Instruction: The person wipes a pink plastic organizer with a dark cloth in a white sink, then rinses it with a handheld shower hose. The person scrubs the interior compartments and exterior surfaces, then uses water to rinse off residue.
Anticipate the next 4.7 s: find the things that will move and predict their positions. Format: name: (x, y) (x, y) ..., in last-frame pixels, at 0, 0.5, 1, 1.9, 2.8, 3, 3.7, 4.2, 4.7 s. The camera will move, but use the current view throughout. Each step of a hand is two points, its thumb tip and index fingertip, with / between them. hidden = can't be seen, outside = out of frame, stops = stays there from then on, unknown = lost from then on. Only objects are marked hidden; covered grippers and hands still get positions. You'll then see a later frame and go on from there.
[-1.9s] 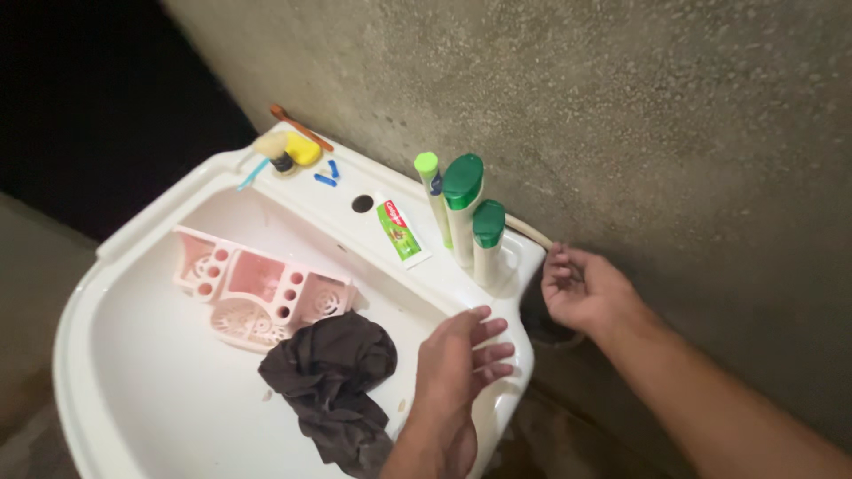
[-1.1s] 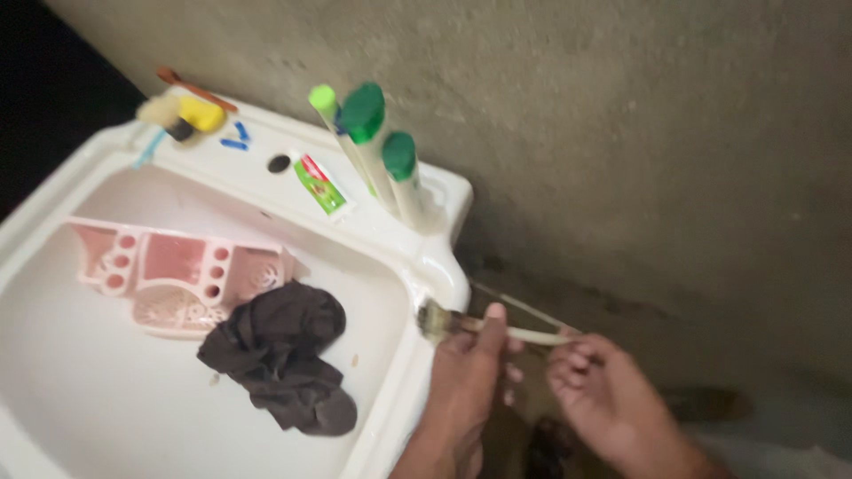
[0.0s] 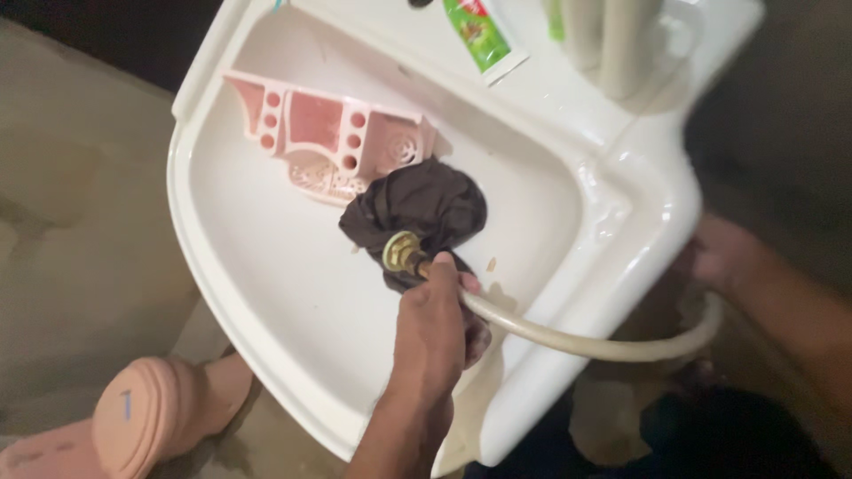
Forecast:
white hose with brass nozzle: (421, 265) (409, 263) (417, 286) (442, 292) (378, 274) (360, 297) (231, 254) (302, 241) (270, 222)
left hand: (444, 259)/(476, 297) (433, 253)/(468, 284) (434, 275)/(470, 304) (484, 346)/(490, 340) (404, 336)/(432, 365) (343, 389)/(370, 408) (412, 154)/(423, 157) (369, 153)/(386, 158) (359, 170)/(369, 164)
right hand: (663, 208)/(647, 212) (635, 213)/(625, 215) (813, 114)/(783, 121) (396, 244)/(388, 254) (347, 281)/(403, 319) (326, 293)/(391, 338) (221, 245)/(237, 270) (311, 227)/(297, 250) (278, 206)/(266, 235)

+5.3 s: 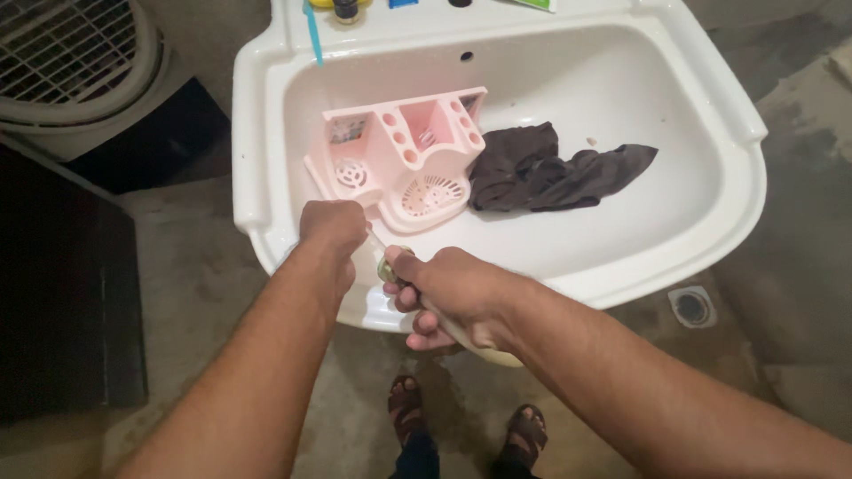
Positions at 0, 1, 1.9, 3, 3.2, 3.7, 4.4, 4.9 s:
white hose with brass nozzle: (391, 270) (408, 261) (426, 268) (382, 253) (387, 256) (445, 229) (466, 216) (461, 213)
left hand: (357, 215)/(363, 215) (348, 221)/(351, 211) (374, 238)/(363, 225) (345, 204)/(352, 208) (329, 207)/(332, 208) (380, 221)/(372, 201) (419, 197)/(385, 130) (419, 199)/(383, 122)
right hand: (391, 255)/(392, 292) (405, 245)/(408, 283) (421, 255)/(431, 302) (380, 239)/(383, 287) (385, 240)/(388, 288) (448, 212)/(440, 257) (464, 195)/(466, 246) (463, 192)/(460, 244)

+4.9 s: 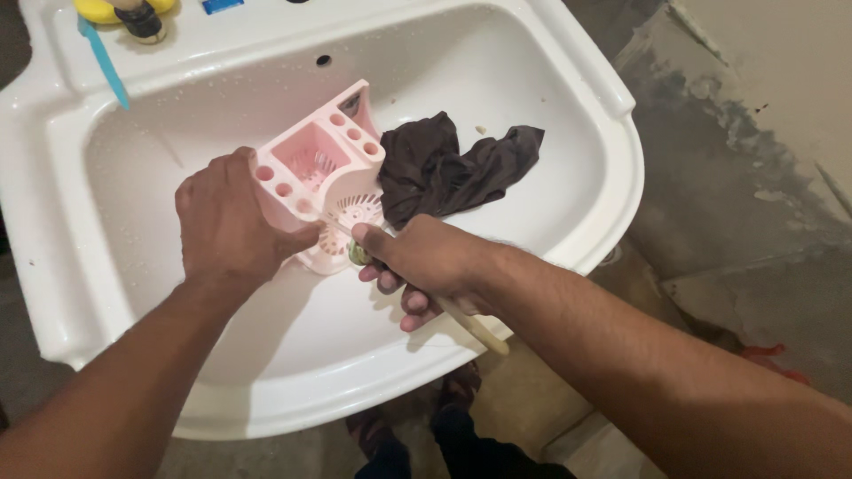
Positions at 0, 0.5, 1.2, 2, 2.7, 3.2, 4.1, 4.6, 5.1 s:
white hose with brass nozzle: (362, 250) (370, 246) (421, 242) (421, 241) (420, 236) (414, 224) (416, 234) (415, 236) (414, 255)
left hand: (317, 233)/(250, 154) (276, 224)/(242, 155) (166, 169)/(201, 129) (167, 171)/(211, 134) (166, 172)/(212, 134) (164, 177)/(211, 135) (168, 175)/(217, 136) (167, 180)/(217, 138) (174, 179)/(220, 138)
right hand: (358, 228)/(369, 282) (369, 226)/(378, 277) (422, 222)/(424, 272) (423, 226)/(421, 275) (423, 219)/(419, 267) (420, 203)/(414, 253) (419, 217)/(418, 267) (419, 217)/(416, 266) (410, 237)/(411, 280)

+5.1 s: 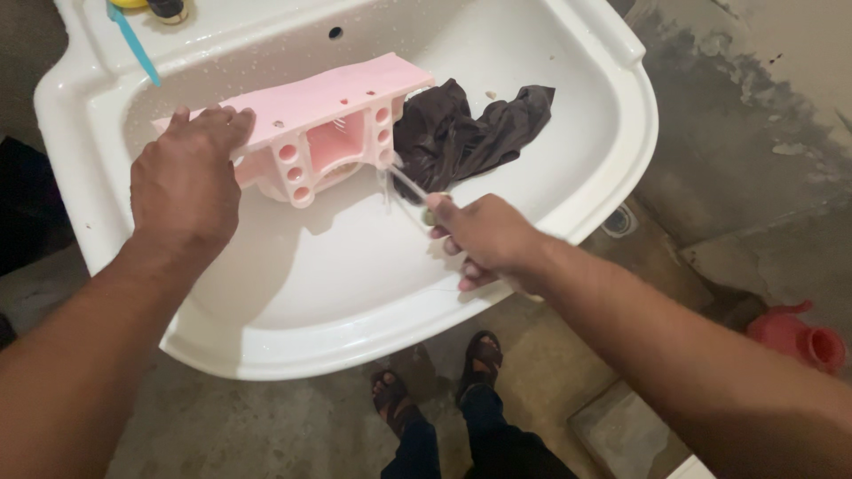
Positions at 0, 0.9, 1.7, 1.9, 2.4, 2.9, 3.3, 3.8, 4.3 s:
white hose with brass nozzle: (435, 216) (370, 227) (412, 204) (412, 203) (413, 206) (403, 206) (405, 206) (418, 189) (425, 168)
left hand: (211, 155)/(249, 115) (221, 166)/(257, 120) (222, 168)/(258, 123) (223, 169)/(257, 123) (225, 168)/(261, 123) (230, 164)/(255, 125) (237, 169)/(244, 141) (238, 168)/(252, 135) (224, 156)/(253, 125)
right hand: (431, 197)/(434, 242) (364, 212)/(377, 264) (410, 187)/(410, 235) (409, 190)/(412, 236) (408, 192)/(414, 239) (400, 192)/(401, 240) (404, 189)/(405, 239) (418, 169)/(422, 225) (418, 144)/(436, 198)

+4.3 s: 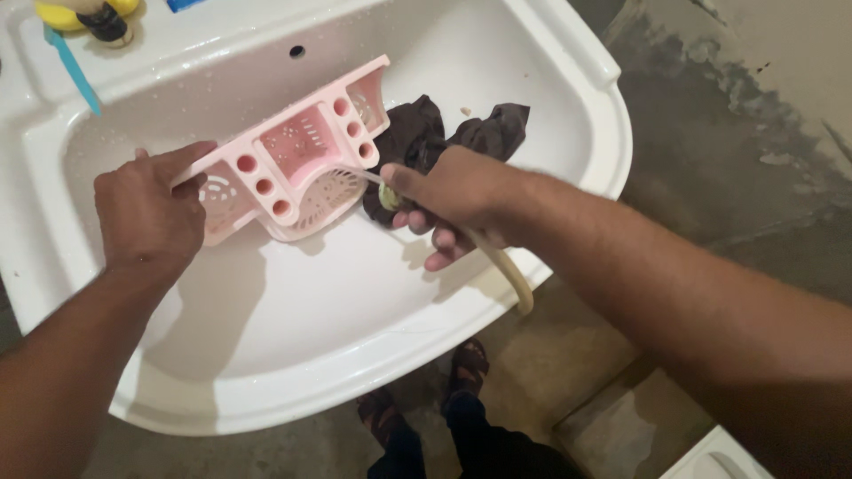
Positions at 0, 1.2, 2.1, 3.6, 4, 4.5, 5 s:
pink plastic organizer: (298, 162) (298, 162) (303, 148) (339, 189) (308, 210) (318, 168) (263, 187)
white hose with brass nozzle: (394, 197) (405, 227) (437, 198) (454, 231) (369, 254) (379, 267) (377, 248)
left hand: (178, 180)/(210, 146) (175, 183)/(194, 141) (329, 181)/(255, 81) (323, 86)/(338, 105) (313, 100)/(328, 119) (291, 138)/(297, 153) (347, 170)/(367, 192)
right hand: (386, 172)/(407, 229) (399, 212)/(427, 259) (435, 190)/(424, 184) (450, 227)/(445, 217) (371, 248)/(374, 230) (361, 261)/(372, 267) (365, 233)/(382, 266)

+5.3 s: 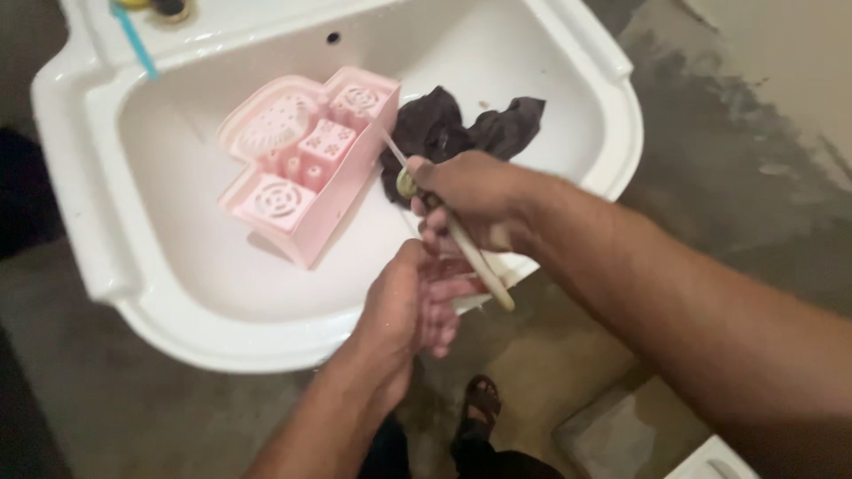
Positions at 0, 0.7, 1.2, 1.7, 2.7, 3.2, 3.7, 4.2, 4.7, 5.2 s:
pink plastic organizer: (314, 160) (314, 160) (314, 160) (314, 160) (314, 160) (314, 160) (314, 160) (314, 160) (290, 168) (298, 149)
white hose with brass nozzle: (421, 194) (446, 229) (466, 250) (454, 263) (411, 234) (431, 199) (312, 298) (316, 274) (347, 212) (374, 182)
left hand: (426, 242)/(470, 267) (476, 287)/(524, 338) (503, 308)/(558, 360) (493, 314)/(551, 345) (452, 277)/(488, 328) (421, 262)/(410, 307) (140, 256)/(154, 244) (185, 268)/(186, 245) (234, 227)/(203, 223) (202, 218)/(177, 181)
right hand: (411, 163)/(414, 204) (389, 169)/(382, 184) (362, 217)/(363, 232) (349, 210)/(350, 222) (411, 239)/(406, 269) (443, 209)/(421, 237) (320, 317)/(317, 339) (320, 294)/(321, 313) (362, 220)/(357, 253) (393, 189)/(376, 221)

